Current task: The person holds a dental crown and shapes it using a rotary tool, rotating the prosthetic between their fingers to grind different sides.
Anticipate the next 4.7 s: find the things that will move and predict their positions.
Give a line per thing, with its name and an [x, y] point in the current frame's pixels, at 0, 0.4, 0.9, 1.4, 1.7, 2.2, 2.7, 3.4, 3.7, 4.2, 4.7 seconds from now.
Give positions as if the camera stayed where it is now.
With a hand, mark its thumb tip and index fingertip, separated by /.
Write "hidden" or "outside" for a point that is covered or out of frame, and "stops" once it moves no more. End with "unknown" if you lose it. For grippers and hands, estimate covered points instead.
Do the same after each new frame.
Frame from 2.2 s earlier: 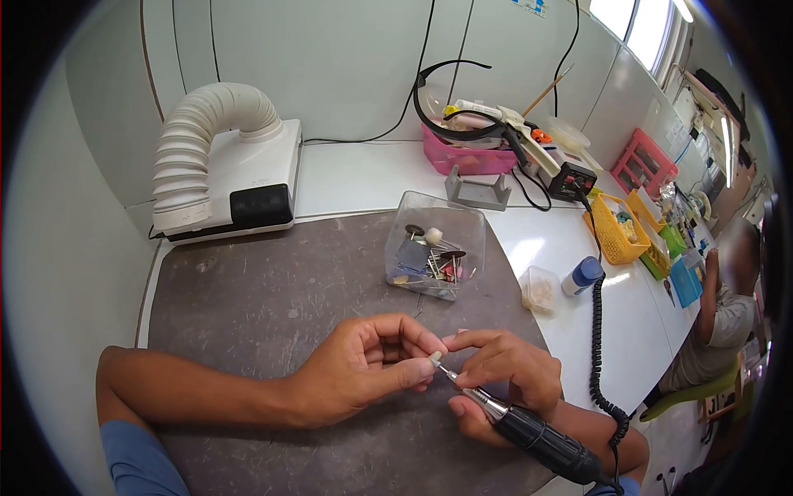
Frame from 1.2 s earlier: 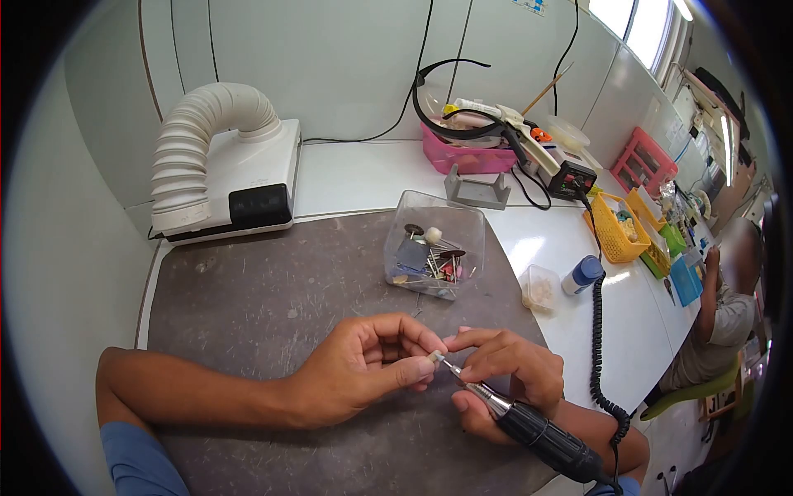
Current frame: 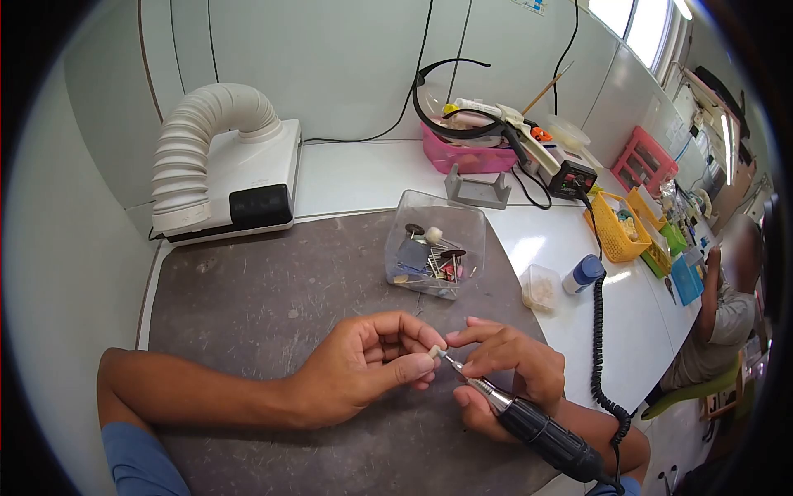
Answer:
black and silver rotary handpiece: [529, 423] [530, 419] [525, 426] [527, 424] [528, 423] [530, 422] [529, 423] [524, 427] [527, 428] [533, 399] [523, 402]
right hand: [455, 391]/[473, 367] [454, 392]/[471, 368] [451, 398]/[469, 373] [452, 396]/[470, 371] [452, 396]/[470, 371] [453, 393]/[472, 369] [452, 394]/[470, 369] [450, 398]/[467, 372] [454, 393]/[470, 370] [451, 374]/[463, 349] [445, 377]/[458, 353]

